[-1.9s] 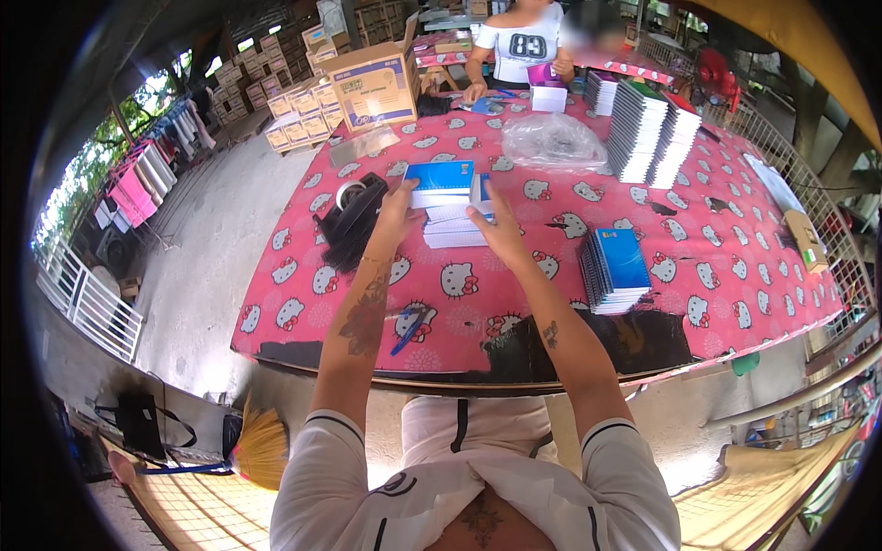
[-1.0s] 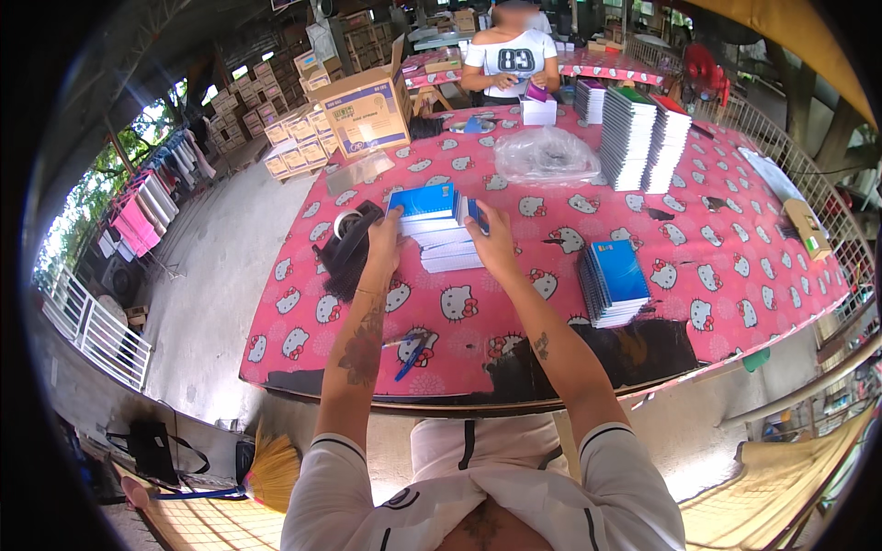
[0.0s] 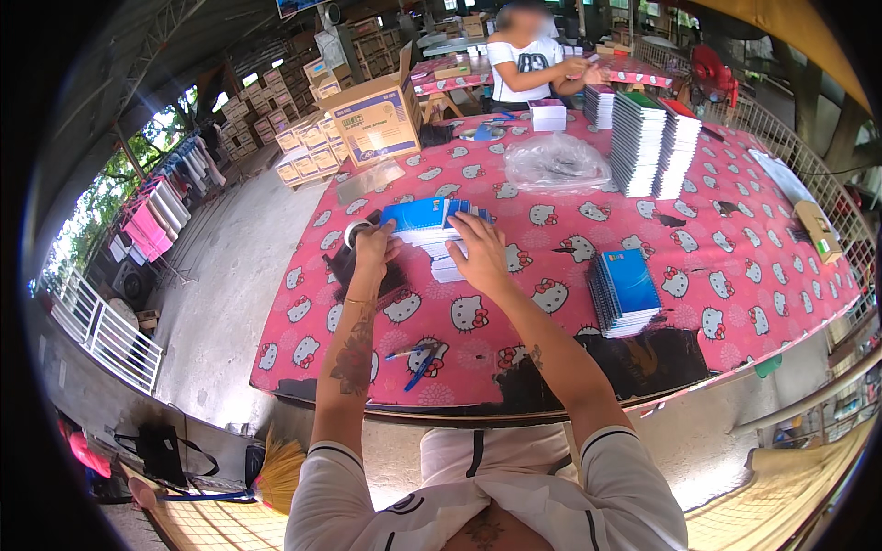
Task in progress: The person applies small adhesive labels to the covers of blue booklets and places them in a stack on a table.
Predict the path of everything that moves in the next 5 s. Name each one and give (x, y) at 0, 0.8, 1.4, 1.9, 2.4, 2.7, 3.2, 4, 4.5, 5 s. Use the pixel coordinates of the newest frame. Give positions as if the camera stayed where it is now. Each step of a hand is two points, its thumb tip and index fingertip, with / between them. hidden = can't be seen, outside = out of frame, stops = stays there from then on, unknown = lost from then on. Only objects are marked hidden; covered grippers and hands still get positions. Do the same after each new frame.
batch of blue booklets: (415, 218) (451, 218) (432, 217) (423, 222) (429, 217) (423, 217) (423, 220) (421, 223) (430, 216) (383, 222)
left hand: (390, 219)/(388, 225) (434, 191)/(430, 160) (410, 217)/(416, 228) (405, 220)/(412, 226) (408, 220)/(415, 232) (405, 220)/(410, 230) (404, 219)/(412, 230) (401, 223)/(407, 229) (405, 218)/(409, 227) (374, 222)/(366, 198)
right hand: (449, 245)/(453, 219) (494, 241)/(500, 218) (485, 257)/(491, 241) (483, 258)/(484, 239) (467, 269)/(474, 235) (463, 269)/(472, 237) (464, 262)/(468, 232) (451, 246)/(474, 213) (467, 239)/(477, 211) (470, 238)/(492, 189)

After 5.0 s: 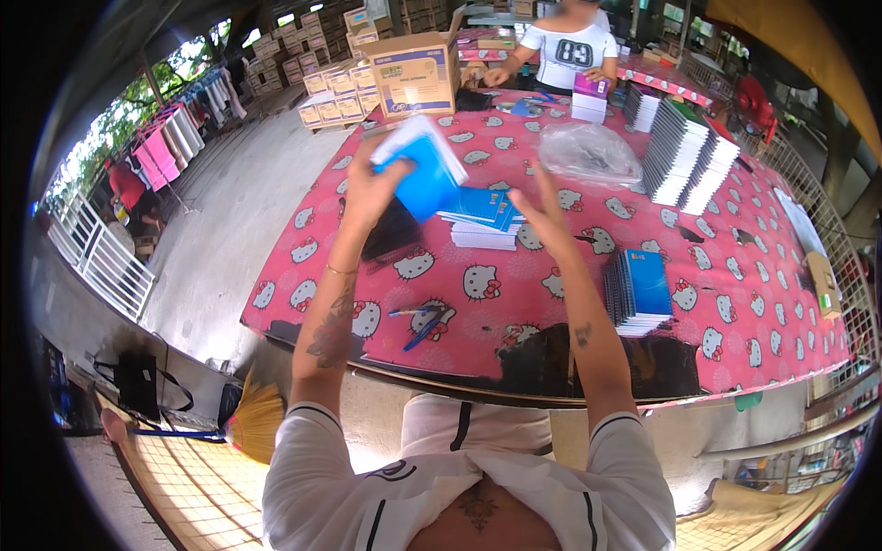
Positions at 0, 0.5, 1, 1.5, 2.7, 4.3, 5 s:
batch of blue booklets: (420, 169) (541, 303) (517, 281) (501, 272) (502, 256) stops
blue booklet: hidden hidden hidden hidden (528, 333) (506, 333) (498, 342)
left hand: (412, 168)/(407, 142) (526, 320)/(548, 264) (487, 286)/(470, 247) (496, 293)/(499, 277) (395, 318)/(384, 291) (460, 316)/(459, 306) (482, 341)/(474, 308)
right hand: (506, 204)/(535, 161) (542, 332)/(559, 262) (526, 276)/(531, 260) (534, 273)/(556, 243) (537, 337)/(541, 324) (516, 340)/(512, 324) (508, 336)/(507, 320)

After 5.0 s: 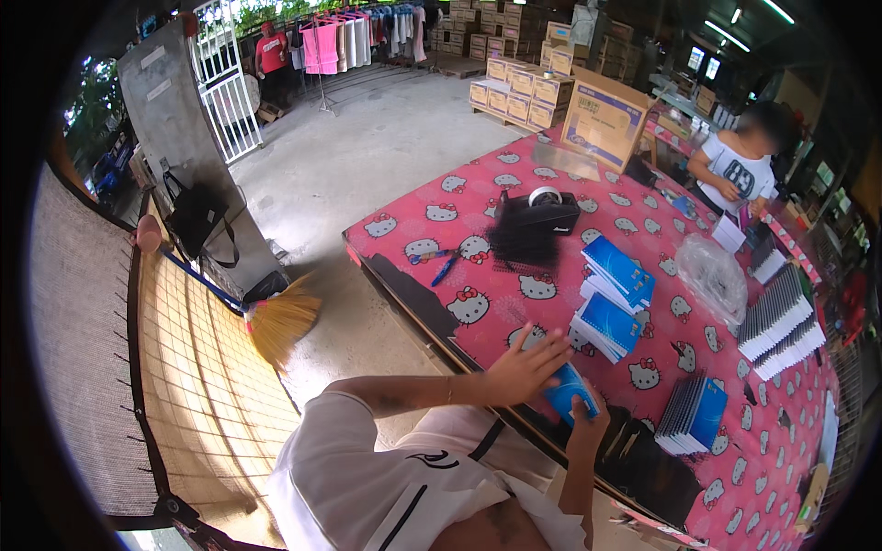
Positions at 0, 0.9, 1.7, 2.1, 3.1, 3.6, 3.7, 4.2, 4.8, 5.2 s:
blue booklet: (568, 393) (570, 396) (572, 387) (572, 397) (556, 386) (572, 399) (575, 401) (581, 407) (708, 412) (709, 412)
left hand: (556, 385)/(568, 354) (561, 395)/(578, 344) (561, 426)/(586, 381) (561, 419)/(579, 368) (562, 419)/(588, 392) (573, 396)/(582, 388) (572, 396)/(581, 390) (572, 395)/(586, 391) (684, 405)/(698, 411) (607, 346)/(619, 337)
right hand: (578, 392)/(582, 379) (575, 399)/(582, 381) (581, 402)/(582, 392) (560, 403)/(564, 385) (555, 403)/(559, 389) (585, 412)/(591, 399) (586, 411)/(587, 403) (594, 406)/(600, 404) (684, 437)/(716, 423) (694, 452)/(719, 442)

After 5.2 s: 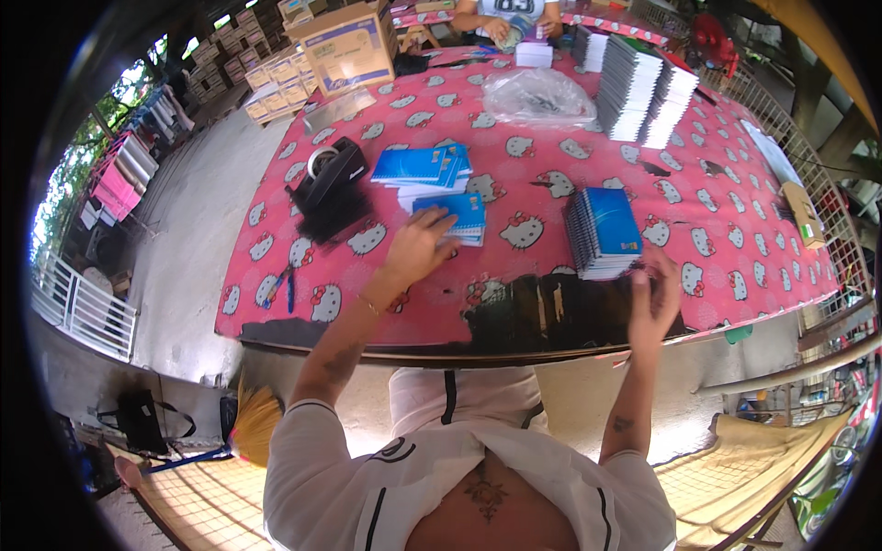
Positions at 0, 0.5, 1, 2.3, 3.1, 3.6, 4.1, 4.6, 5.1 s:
blue booklet: (449, 209) (479, 290) (479, 287) (475, 294) (472, 306) (472, 307) (461, 304) stops
left hand: (464, 237)/(468, 222) (425, 246)/(424, 234) (403, 263)/(394, 240) (425, 285)/(425, 273) (465, 314)/(441, 261) (480, 339)/(462, 284) (483, 337)/(465, 288) (494, 351)/(477, 299) (490, 328)/(482, 288)
right hand: (628, 270)/(647, 244) (491, 294)/(502, 267) (483, 290)/(486, 274) (479, 297)/(475, 284) (476, 301)/(475, 286) (472, 307)/(471, 290) (473, 307)/(470, 289) (475, 312)/(469, 291) (472, 316)/(470, 295)

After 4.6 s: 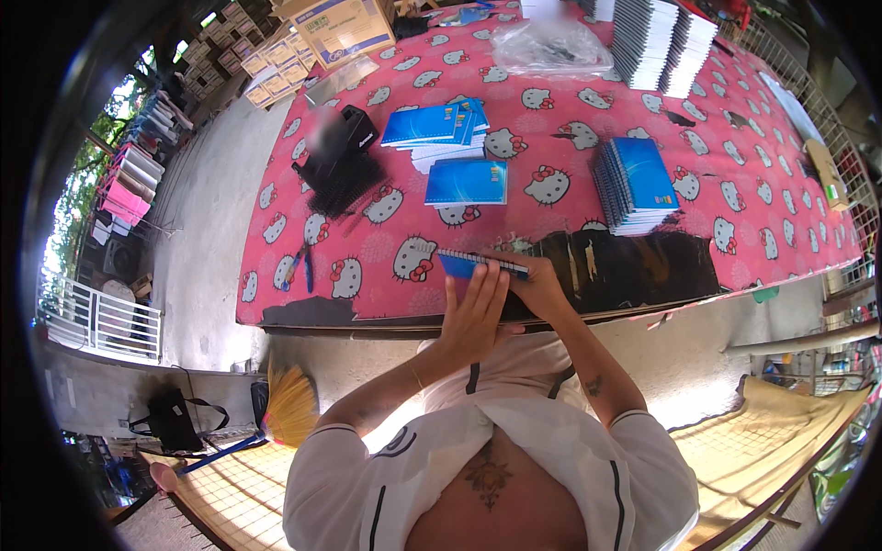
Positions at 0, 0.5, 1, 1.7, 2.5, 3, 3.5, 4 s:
blue booklet: (482, 267) (485, 268) (504, 271) (519, 245) (642, 168) stops
blue booklet: hidden hidden hidden hidden hidden (470, 175) (498, 256) (491, 260)
left hand: (523, 315)/(502, 261) (519, 292)/(507, 249) (508, 274)/(507, 261) (516, 255)/(516, 238) (645, 194)/(608, 163) (481, 207)/(486, 183) (401, 197)/(398, 184) (431, 261)/(434, 247)
right hand: (501, 274)/(493, 252) (498, 279)/(494, 256) (531, 264)/(525, 255) (535, 255)/(547, 222) (650, 168)/(658, 145) (615, 190)/(634, 143) (515, 262)/(517, 243) (502, 264)/(497, 249)

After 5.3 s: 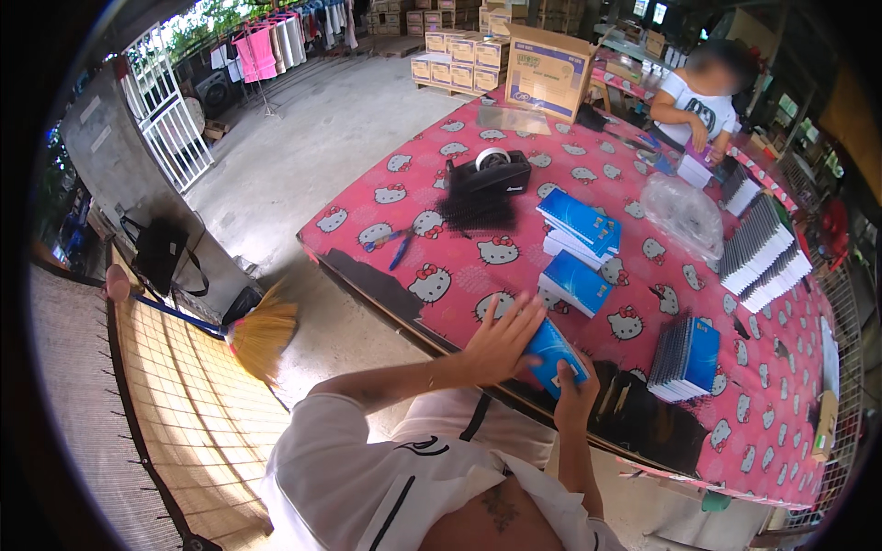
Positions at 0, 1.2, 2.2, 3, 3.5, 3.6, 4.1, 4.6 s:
blue booklet: (555, 358) (556, 371) (539, 364) (553, 359) (552, 348) (550, 357) (521, 358) (521, 357)
left hand: (539, 362)/(541, 311) (544, 366)/(559, 338) (549, 406)/(560, 352) (554, 396)/(570, 349) (548, 398)/(567, 359) (558, 392)/(571, 339) (536, 379)/(547, 345) (526, 365)/(534, 353)
right hand: (560, 361)/(565, 349) (561, 375)/(564, 357) (548, 375)/(552, 355) (557, 366)/(559, 350) (551, 368)/(555, 353) (545, 371)/(551, 353) (518, 372)/(523, 354) (519, 371)/(521, 354)

